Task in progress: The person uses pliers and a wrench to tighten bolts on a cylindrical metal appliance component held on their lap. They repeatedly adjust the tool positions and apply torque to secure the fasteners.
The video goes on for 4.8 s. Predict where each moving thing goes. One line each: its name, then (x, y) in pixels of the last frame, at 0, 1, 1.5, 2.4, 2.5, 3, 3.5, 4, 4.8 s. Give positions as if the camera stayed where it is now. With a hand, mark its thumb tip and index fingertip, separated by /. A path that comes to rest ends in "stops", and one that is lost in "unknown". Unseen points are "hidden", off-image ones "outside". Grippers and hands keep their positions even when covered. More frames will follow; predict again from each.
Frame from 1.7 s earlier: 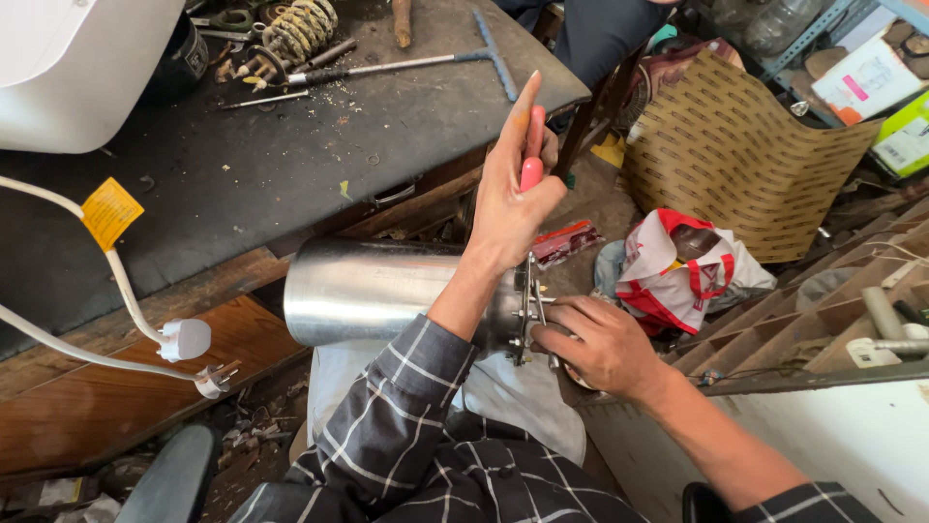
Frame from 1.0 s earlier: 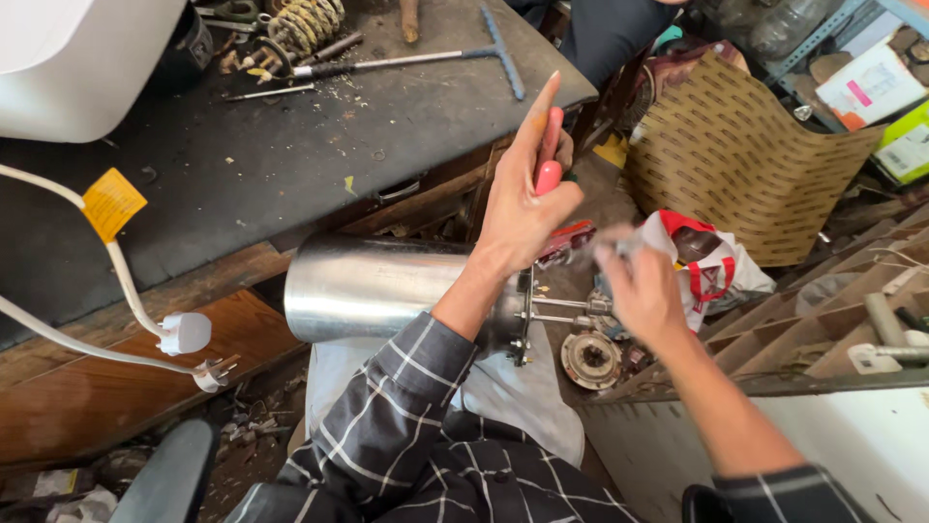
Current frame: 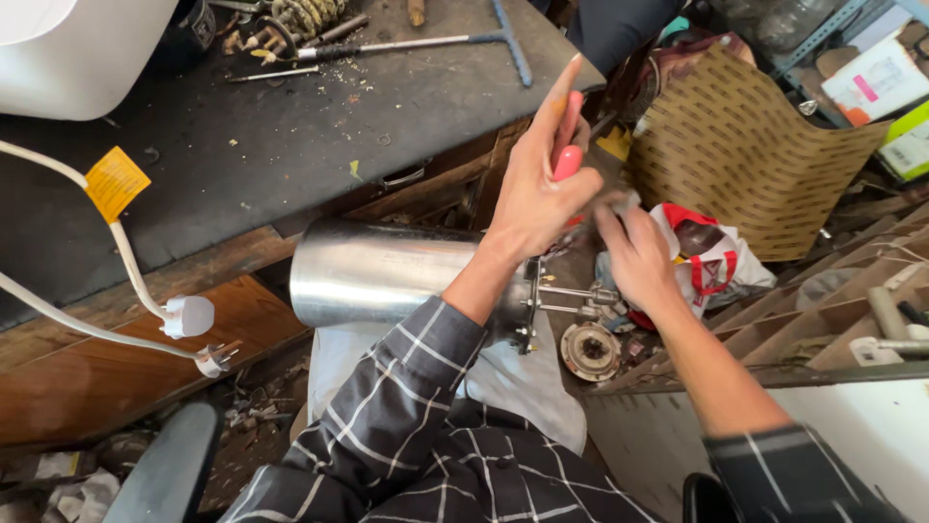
red-handled pliers: (565, 166) (577, 166) (575, 162) (581, 178) (581, 170) (583, 170) (579, 169) (578, 155) (578, 157)
small steel wrench: (595, 211) (595, 211) (567, 302) (592, 235) (621, 258) (569, 282) (577, 234) (619, 241) (556, 285)
left hand: (582, 177)/(577, 59) (590, 172)/(585, 55) (590, 172)/(586, 56) (593, 183)/(593, 56) (594, 180)/(592, 57) (597, 180)/(596, 56) (595, 186)/(598, 65) (594, 169)/(590, 48) (591, 167)/(596, 47)
right hand: (593, 222)/(589, 225) (592, 216)/(582, 230) (567, 314)/(559, 292) (603, 224)/(596, 230) (599, 264)/(597, 257) (558, 291)/(565, 275) (583, 217)/(579, 235) (601, 248)/(598, 243) (569, 318)/(553, 293)

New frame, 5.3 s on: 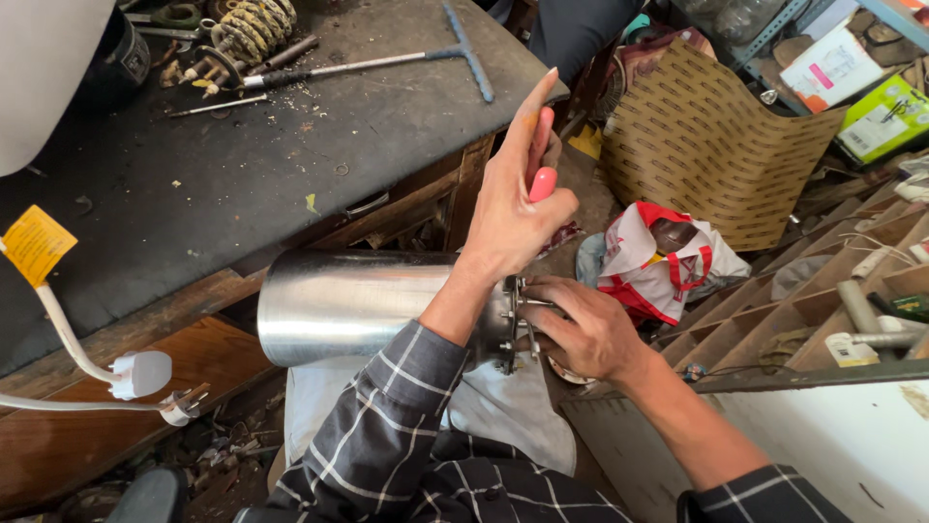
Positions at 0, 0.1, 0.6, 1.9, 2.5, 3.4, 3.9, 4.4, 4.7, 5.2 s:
stainless steel cylindrical tank with bolted flange: (379, 308) (379, 308) (379, 308) (388, 319) (405, 323) (405, 323) (405, 323) (382, 311) (378, 308) (378, 321)
red-handled pliers: (540, 187) (543, 186) (537, 189) (543, 315) (550, 282) (550, 257) (537, 286) (471, 227) (499, 207) (521, 224)
small steel wrench: (530, 330) (527, 330) (534, 302) (582, 291) (545, 344) (553, 325) (605, 292) (580, 278) (578, 291) (576, 331)
left hand: (552, 200)/(551, 81) (555, 197)/(554, 75) (552, 201)/(545, 80) (560, 337)/(546, 188) (569, 283)/(552, 144) (570, 259)/(565, 125) (562, 297)/(534, 152) (503, 247)/(425, 80) (527, 225)/(486, 74) (533, 251)/(531, 105)
right hand: (539, 338)/(524, 308) (538, 334)/(523, 308) (532, 329)/(529, 308) (574, 300)/(577, 282) (562, 368)/(541, 347) (558, 337)/(549, 316) (581, 293)/(584, 273) (557, 282)/(554, 291) (553, 295)/(555, 303) (553, 328)/(552, 332)

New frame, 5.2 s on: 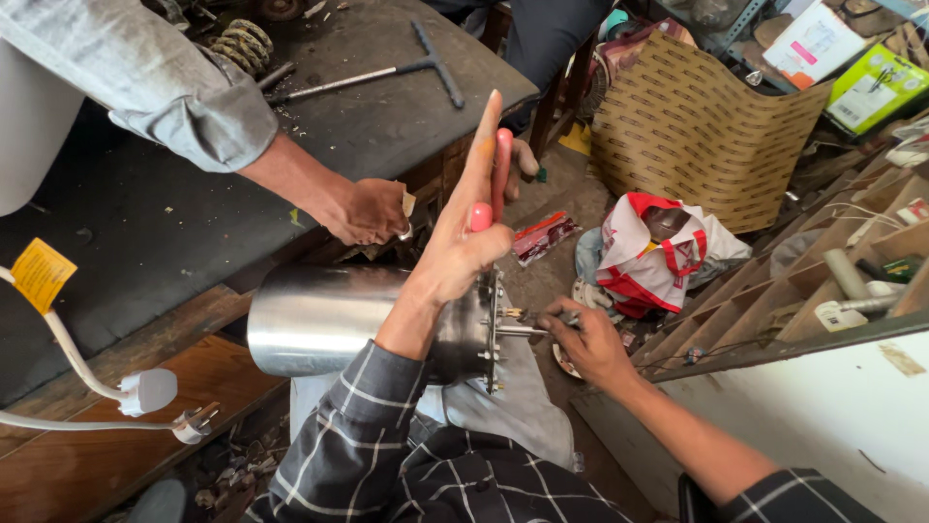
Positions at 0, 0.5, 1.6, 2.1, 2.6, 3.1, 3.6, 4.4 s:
stainless steel cylindrical tank with bolted flange: (372, 323) (401, 376) (406, 372) (416, 359) (398, 358) (400, 319) (394, 315) (390, 308)
red-handled pliers: (489, 215) (587, 339) (591, 269) (610, 260) (593, 219) (516, 202) (521, 193) (519, 188)
small steel wrench: (568, 320) hidden (599, 345) (596, 344) (577, 312) (580, 303) (571, 300) (537, 304)
left hand: (501, 239)/(490, 103) (596, 356)/(577, 210) (614, 274)/(567, 152) (634, 263)/(575, 150) (618, 222)/(555, 123) (534, 160)/(522, 85) (543, 158)/(529, 84) (545, 159)/(532, 78)
right hand: (544, 318)/(545, 323) (583, 387)/(573, 380) (571, 353)/(588, 372) (575, 354)/(577, 367) (560, 327)/(558, 334) (553, 306)/(559, 329) (546, 298)/(560, 312) (550, 324)/(537, 303)

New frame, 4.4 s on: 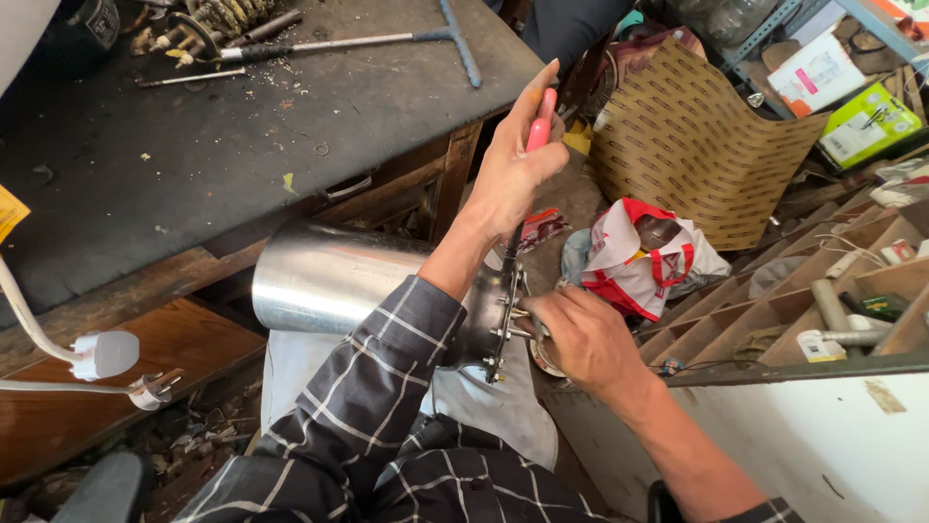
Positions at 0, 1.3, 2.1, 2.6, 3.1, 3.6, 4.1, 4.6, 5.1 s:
red-handled pliers: (527, 182) (538, 176) (547, 177) (546, 172) (545, 168) (545, 169) (544, 170) stops
small steel wrench: (531, 307) (521, 303) (545, 236) (556, 301) (535, 302) (528, 289) (530, 247) (550, 259) (551, 318)
left hand: (560, 155)/(556, 64) (571, 161)/(560, 69) (576, 168)/(576, 75) (576, 162)/(570, 65) (579, 161)/(571, 67) (577, 161)/(565, 65) (573, 166)/(567, 80) (560, 160)/(552, 75) (565, 161)/(555, 75)
right hand: (542, 329)/(533, 306) (529, 338)/(521, 310) (547, 228)/(542, 244) (548, 296)/(549, 285) (527, 307)/(530, 295) (525, 308)/(530, 278) (544, 220)/(535, 240) (566, 237)/(554, 251) (539, 315)/(541, 306)

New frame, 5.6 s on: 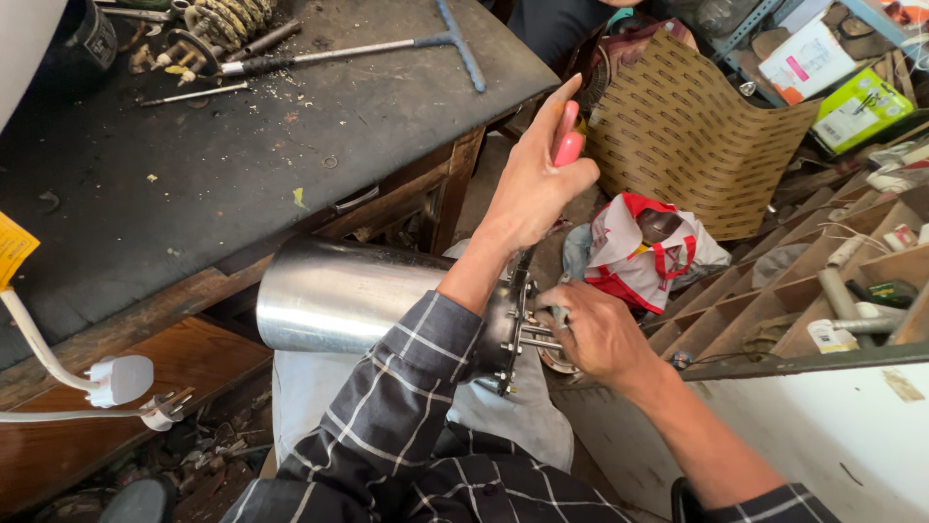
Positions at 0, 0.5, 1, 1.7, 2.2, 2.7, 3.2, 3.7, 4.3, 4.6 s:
stainless steel cylindrical tank with bolted flange: (385, 308) (385, 308) (385, 308) (385, 308) (385, 308) (385, 308) (385, 308) (385, 308) (358, 333) (357, 337)
red-handled pliers: (555, 176) (556, 175) (565, 174) (557, 176) (533, 174) (532, 171) (531, 171) (523, 177) (463, 210) (486, 220)
small steel wrench: (553, 312) (540, 315) (541, 302) (531, 264) (564, 298) (529, 314) (533, 293) (533, 259) (546, 357) (535, 393)
left hand: (586, 169)/(574, 78) (588, 169)/(575, 79) (598, 173)/(588, 85) (583, 169)/(570, 86) (563, 154)/(549, 72) (563, 154)/(549, 73) (561, 154)/(550, 78) (551, 161)/(535, 78) (489, 230)/(443, 71) (500, 245)/(476, 94)
right hand: (543, 320)/(545, 308) (541, 322)/(535, 307) (539, 303)/(542, 283) (542, 231)/(526, 243) (554, 298)/(555, 282) (541, 324)/(524, 299) (528, 297)/(528, 279) (524, 265)/(524, 258) (544, 358)/(540, 348) (550, 401)/(532, 381)

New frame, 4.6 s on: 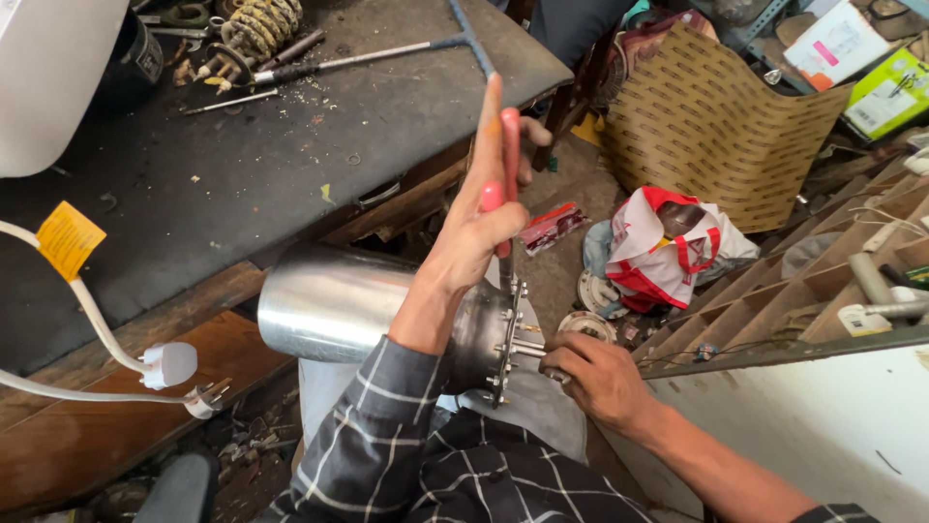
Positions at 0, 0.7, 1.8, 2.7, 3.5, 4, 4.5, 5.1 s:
red-handled pliers: (504, 200) (546, 202) (561, 206) (560, 204) (548, 200) (556, 201) (559, 200) (564, 199)
small steel wrench: (555, 373) (548, 388) (558, 333) (548, 338) (579, 291) (555, 346) (589, 280) (595, 295)
left hand: (517, 222)/(492, 85) (582, 189)/(573, 105) (599, 197)/(599, 110) (593, 193)/(591, 111) (579, 188)/(580, 116) (588, 188)/(586, 117) (592, 188)/(590, 109) (599, 187)/(593, 110)
right hand: (569, 381)/(550, 361) (554, 386)/(543, 372) (549, 335)/(558, 321) (536, 365)/(544, 343) (598, 275)/(584, 290) (562, 365)/(551, 342) (565, 295)/(566, 296) (605, 287)/(593, 287)

